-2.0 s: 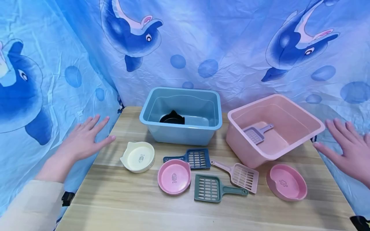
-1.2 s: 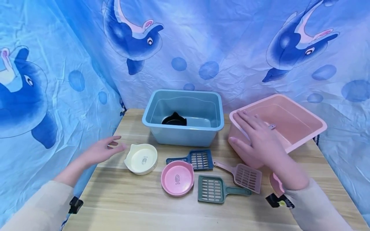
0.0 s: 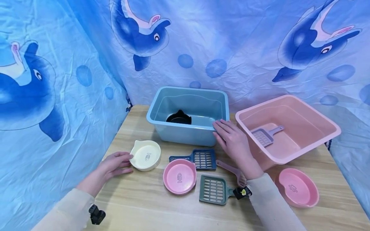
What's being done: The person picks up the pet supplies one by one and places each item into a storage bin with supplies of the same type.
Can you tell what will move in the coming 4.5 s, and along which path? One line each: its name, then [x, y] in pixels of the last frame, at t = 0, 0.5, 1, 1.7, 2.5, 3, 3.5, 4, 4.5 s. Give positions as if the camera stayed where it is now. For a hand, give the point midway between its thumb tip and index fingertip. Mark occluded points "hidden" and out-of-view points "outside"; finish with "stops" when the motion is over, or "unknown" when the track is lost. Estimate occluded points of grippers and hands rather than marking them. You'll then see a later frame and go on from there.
cream cat-shaped bowl: [146, 155] [146, 156] [146, 155] [146, 154] [140, 154] [132, 147] [136, 127] [167, 97] [195, 104]
left hand: [126, 157] [128, 159] [128, 162] [128, 159] [124, 147] [119, 134] [128, 109] [163, 79] [194, 91]

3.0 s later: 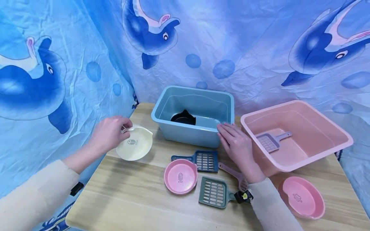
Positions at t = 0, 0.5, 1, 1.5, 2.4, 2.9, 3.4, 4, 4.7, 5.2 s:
cream cat-shaped bowl: [134, 143] [139, 123] [171, 96] [200, 104] [208, 121] [207, 122] [208, 120] stops
left hand: [123, 130] [132, 106] [169, 78] [199, 91] [205, 111] [204, 113] [204, 110] [196, 98] [160, 101] [146, 128]

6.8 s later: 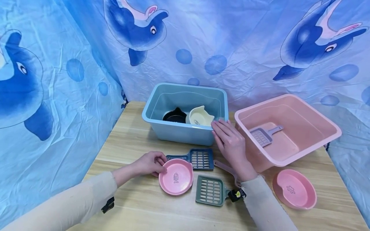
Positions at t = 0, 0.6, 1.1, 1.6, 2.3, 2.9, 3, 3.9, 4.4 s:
pink bowl with fish print: [176, 176] [174, 176] [175, 175] [169, 170] [168, 120] [172, 102] [173, 103] [172, 114] [175, 113]
left hand: [163, 169] [161, 167] [166, 162] [169, 156] [166, 101] [172, 88] [173, 89] [172, 104] [173, 102]

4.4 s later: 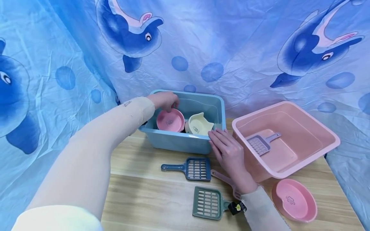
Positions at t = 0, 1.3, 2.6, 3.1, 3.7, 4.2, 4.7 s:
left hand: [169, 110] [146, 119] [152, 132] stops
right hand: [206, 138] [206, 139] [232, 147] [278, 142] [327, 152] [335, 169] [316, 179]

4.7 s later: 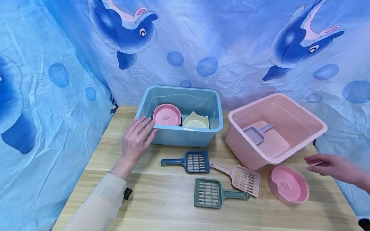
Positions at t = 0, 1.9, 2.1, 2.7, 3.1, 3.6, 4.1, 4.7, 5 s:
pink bowl with paw print: [288, 185] hidden [291, 184] [305, 186] [320, 179] [328, 158] [256, 119] [200, 105] [193, 107]

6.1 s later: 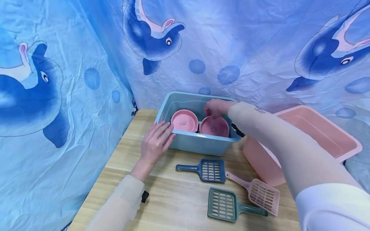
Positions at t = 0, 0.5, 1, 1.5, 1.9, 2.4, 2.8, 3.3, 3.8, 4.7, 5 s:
left hand: [171, 131] [171, 130] [171, 130] [172, 130] [172, 130] [172, 131] [171, 131] [168, 131] [166, 141] [174, 158] [174, 161]
right hand: [208, 117] [210, 110] [232, 107] [277, 118] [314, 132] [332, 146] [335, 157] [332, 165] [330, 166] [326, 165] [326, 165]

